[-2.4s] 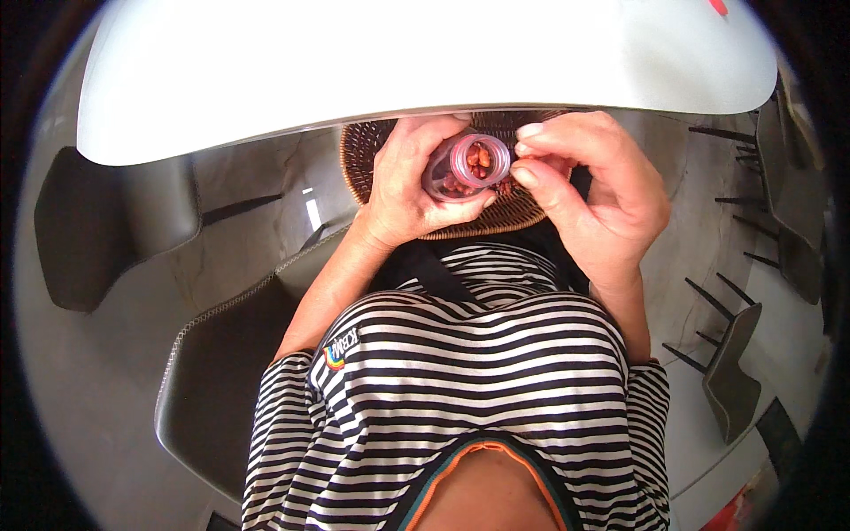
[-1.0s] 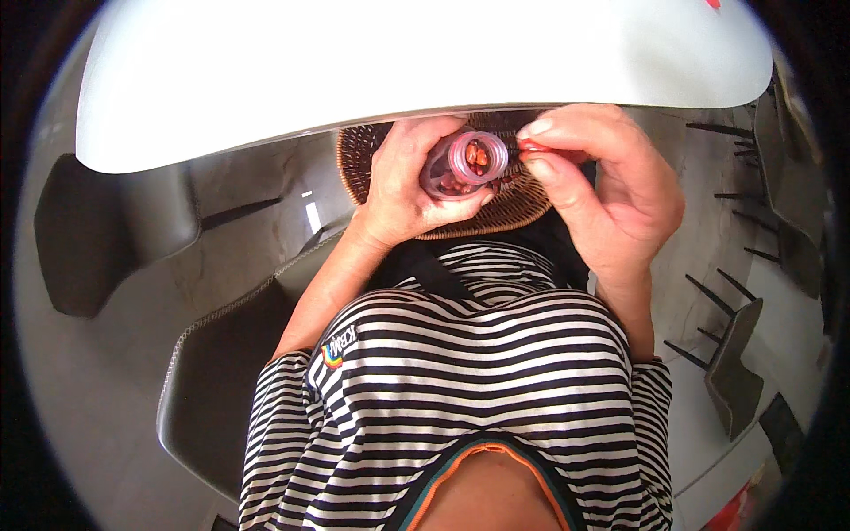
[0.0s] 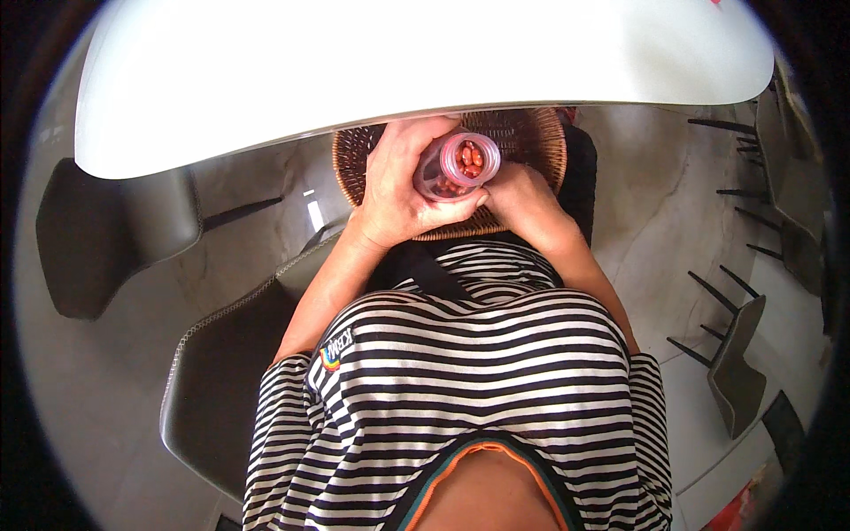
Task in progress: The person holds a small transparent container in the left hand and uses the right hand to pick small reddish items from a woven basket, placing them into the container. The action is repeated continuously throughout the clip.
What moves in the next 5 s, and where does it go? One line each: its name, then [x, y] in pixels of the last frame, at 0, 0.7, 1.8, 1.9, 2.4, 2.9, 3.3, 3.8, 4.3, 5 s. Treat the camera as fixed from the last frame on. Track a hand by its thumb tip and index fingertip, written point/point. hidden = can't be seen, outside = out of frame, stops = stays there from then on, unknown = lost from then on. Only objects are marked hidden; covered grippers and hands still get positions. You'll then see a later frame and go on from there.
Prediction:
small transparent pink bottle: [458, 165] [453, 165] [437, 172] [443, 176] [448, 169] [425, 156] [423, 159] [443, 164] stops
left hand: [483, 193]/[457, 122] [477, 192]/[448, 123] [471, 194]/[435, 129] [475, 198]/[442, 132] [478, 194]/[444, 126] [463, 178]/[415, 116] [462, 184]/[420, 123] [474, 188]/[436, 123] stops
right hand: [482, 187]/[479, 180] [491, 159]/[509, 138] [497, 186]/[498, 183] [501, 181]/[502, 176] [495, 152]/[508, 140] [462, 179]/[458, 173] [509, 171]/[509, 152] [513, 160]/[513, 151] [511, 154]/[514, 132] [505, 165]/[507, 148]

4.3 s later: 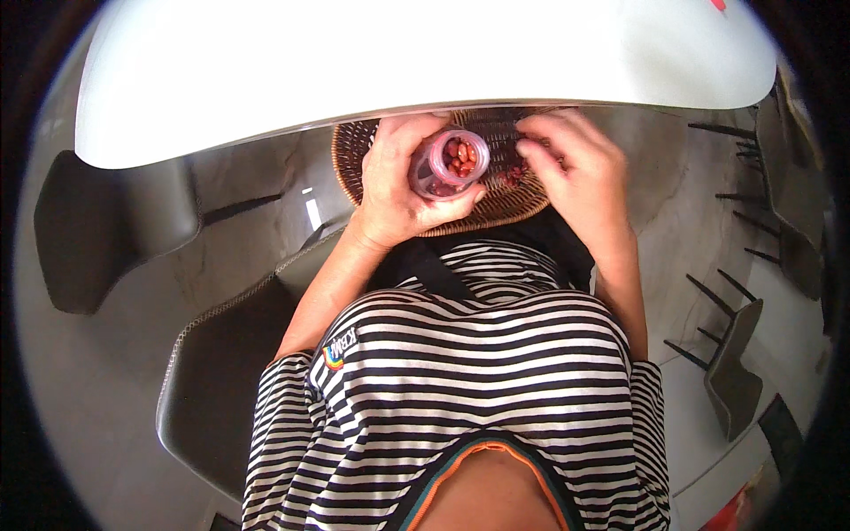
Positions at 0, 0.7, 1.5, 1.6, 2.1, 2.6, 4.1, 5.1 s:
small transparent pink bottle: [449, 162] [452, 162] [452, 163] [448, 159] [448, 161] [456, 164] [449, 165] [430, 161]
left hand: [480, 189]/[448, 122] [478, 188]/[448, 122] [480, 188]/[448, 121] [477, 186]/[445, 120] [476, 187]/[445, 120] [478, 188]/[449, 123] [472, 189]/[443, 125] [466, 186]/[427, 121]
right hand: [522, 153]/[525, 132] [516, 164]/[520, 147] [526, 150]/[533, 138] [527, 155]/[529, 142] [508, 171]/[505, 166] [502, 157]/[502, 133] [504, 157]/[499, 140] [483, 169]/[474, 142]

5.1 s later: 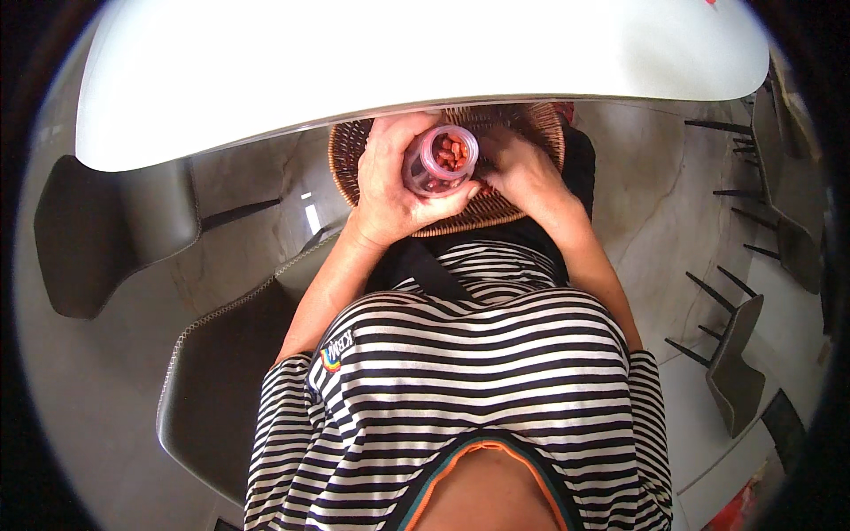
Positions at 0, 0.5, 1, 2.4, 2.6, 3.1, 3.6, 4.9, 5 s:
right hand: [489, 169]/[480, 141] [523, 148]/[526, 134] [465, 170]/[469, 142] [496, 178]/[495, 175] [505, 172]/[503, 165] [495, 160]/[514, 146] [516, 143]/[522, 127] [527, 148]/[525, 132] [523, 153]/[519, 136]

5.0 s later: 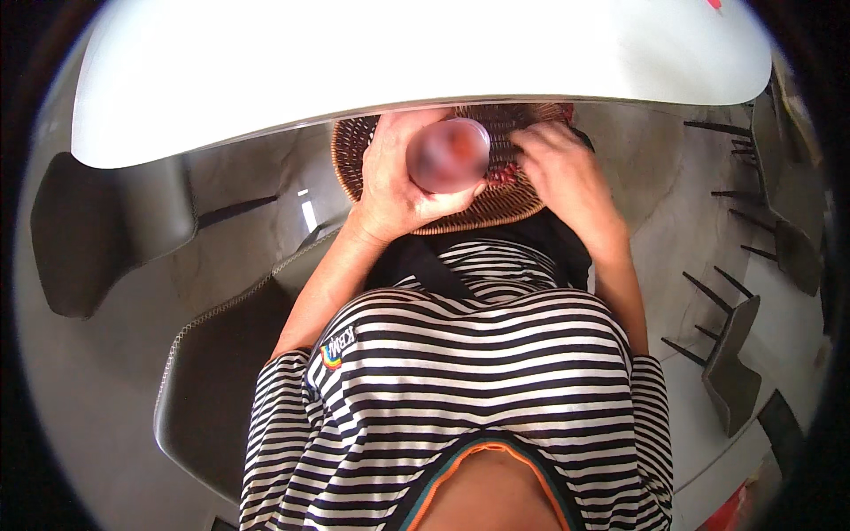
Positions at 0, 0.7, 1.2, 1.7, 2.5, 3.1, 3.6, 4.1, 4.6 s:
right hand: [522, 154]/[518, 136] [511, 170]/[519, 153] [519, 152]/[531, 135] [492, 178]/[486, 172] [504, 147]/[516, 125] [489, 180]/[495, 148] [477, 182]/[472, 177] [473, 181]/[472, 172] [482, 163]/[491, 144]

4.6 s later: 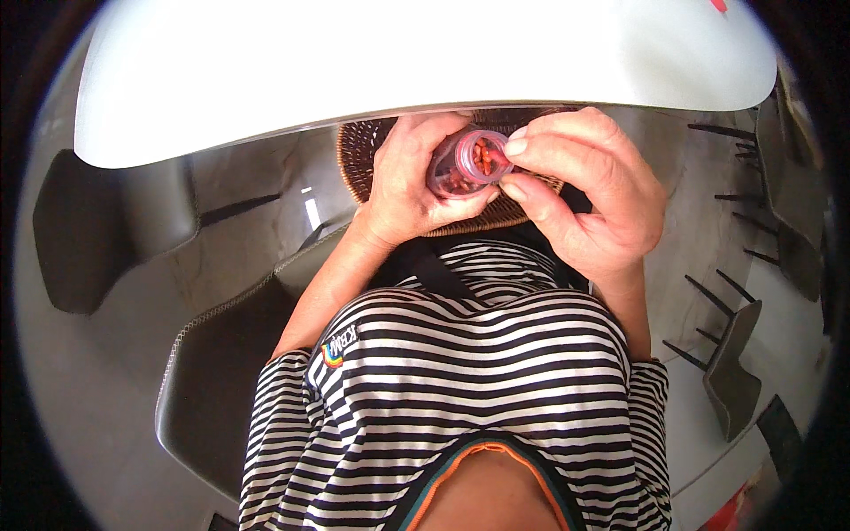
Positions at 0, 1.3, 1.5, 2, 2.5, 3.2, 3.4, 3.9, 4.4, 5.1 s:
small transparent pink bottle: [470, 163] [458, 164] [450, 161] [448, 167] [446, 167] [444, 168] [443, 168] [434, 170] [442, 167] [443, 169]
left hand: [491, 190]/[469, 122] [482, 194]/[452, 119] [476, 190]/[446, 120] [474, 195]/[443, 128] [473, 194]/[442, 128] [469, 196]/[437, 128] stops
right hand: [512, 162]/[524, 143] [523, 144]/[532, 116] [502, 186]/[505, 156] [496, 175]/[490, 167] [485, 172]/[493, 148] [482, 182]/[479, 177] [501, 171]/[505, 160] [451, 171]/[450, 150] [458, 191]/[457, 172] [469, 167]/[479, 147]

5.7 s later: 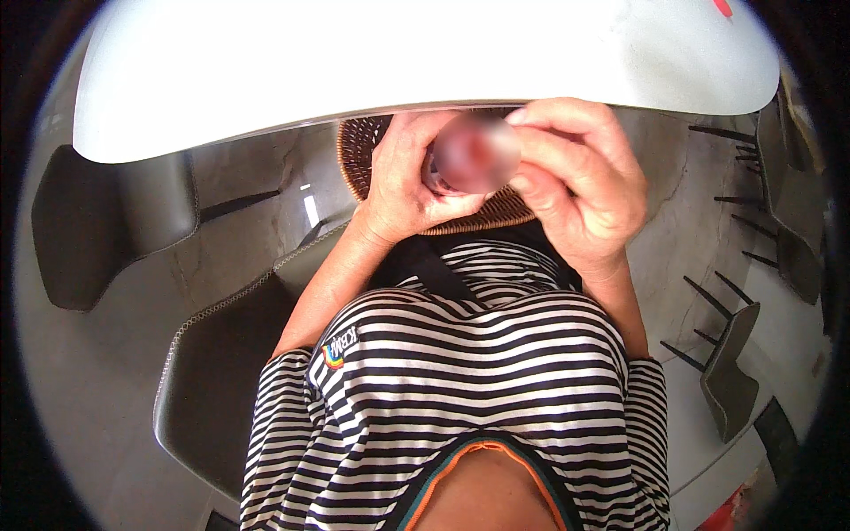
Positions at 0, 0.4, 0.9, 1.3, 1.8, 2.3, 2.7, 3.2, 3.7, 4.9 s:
right hand: [494, 165]/[504, 134] [495, 178]/[495, 166] [514, 168]/[510, 158] [501, 155]/[516, 144] [480, 181]/[479, 175] [493, 175]/[486, 167] [529, 160]/[532, 141] [513, 144]/[520, 127] [465, 181]/[461, 166] [465, 187]/[462, 173]

